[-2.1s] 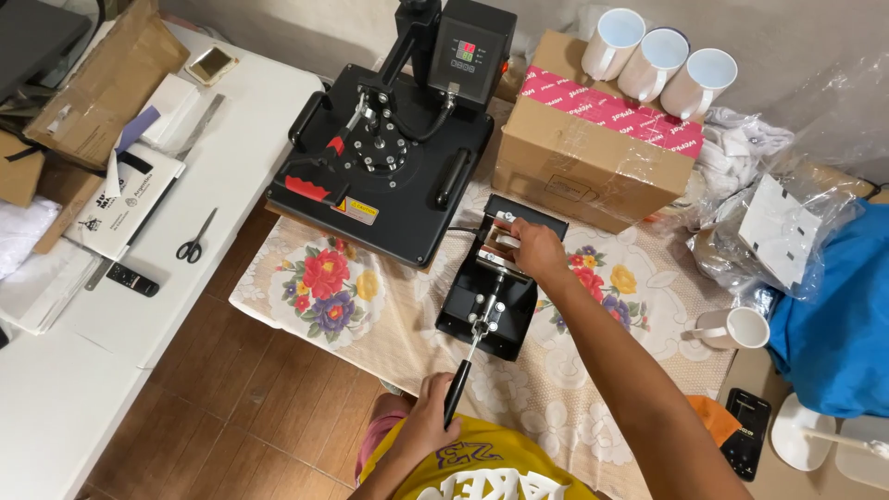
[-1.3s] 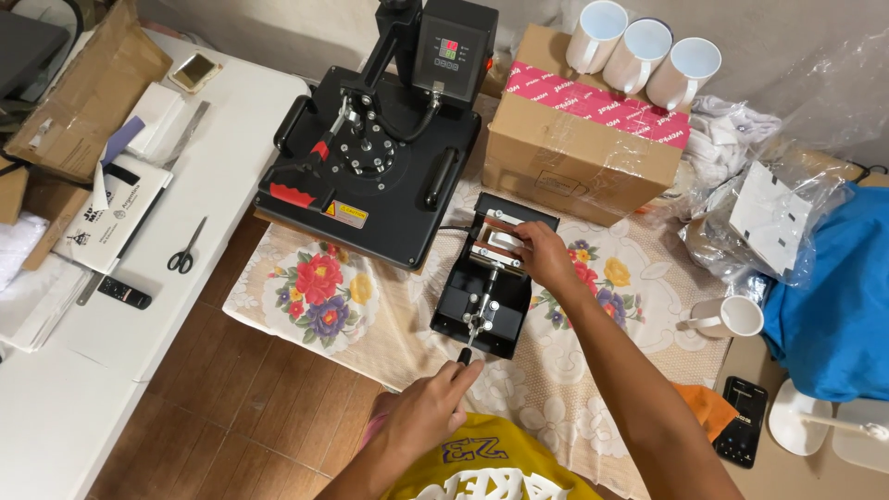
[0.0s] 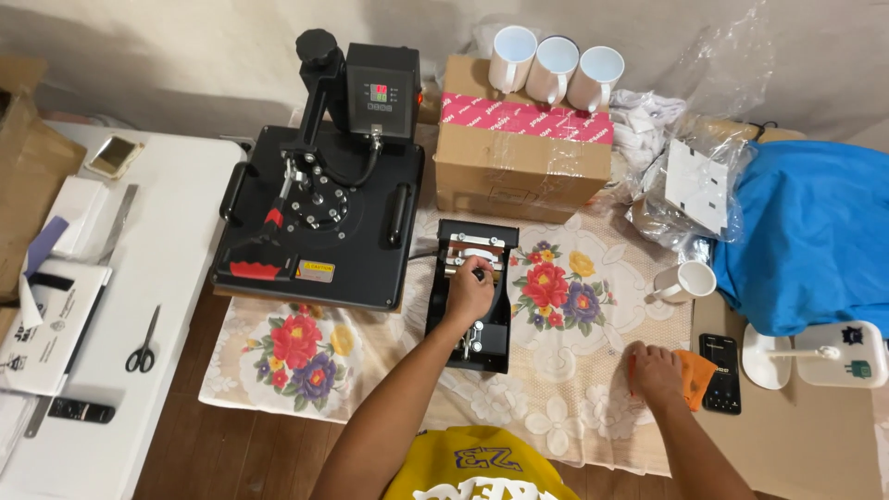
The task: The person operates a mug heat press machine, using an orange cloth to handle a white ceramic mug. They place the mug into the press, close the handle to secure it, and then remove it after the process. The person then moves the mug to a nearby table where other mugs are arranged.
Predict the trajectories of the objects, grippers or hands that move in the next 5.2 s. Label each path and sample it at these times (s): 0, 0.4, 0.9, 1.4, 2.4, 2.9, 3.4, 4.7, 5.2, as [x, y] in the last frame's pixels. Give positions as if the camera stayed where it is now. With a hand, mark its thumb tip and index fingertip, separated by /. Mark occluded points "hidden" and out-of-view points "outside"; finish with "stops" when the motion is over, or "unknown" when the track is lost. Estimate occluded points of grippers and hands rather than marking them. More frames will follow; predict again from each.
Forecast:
orange cloth: [686, 376] [594, 369] [490, 352] [489, 334] [486, 332] [480, 338] [479, 341] stops
right hand: [636, 364]/[633, 349] [599, 364]/[599, 355] [520, 329]/[533, 320] [512, 315]/[537, 305] [480, 336]/[484, 323] [483, 350]/[480, 328] stops

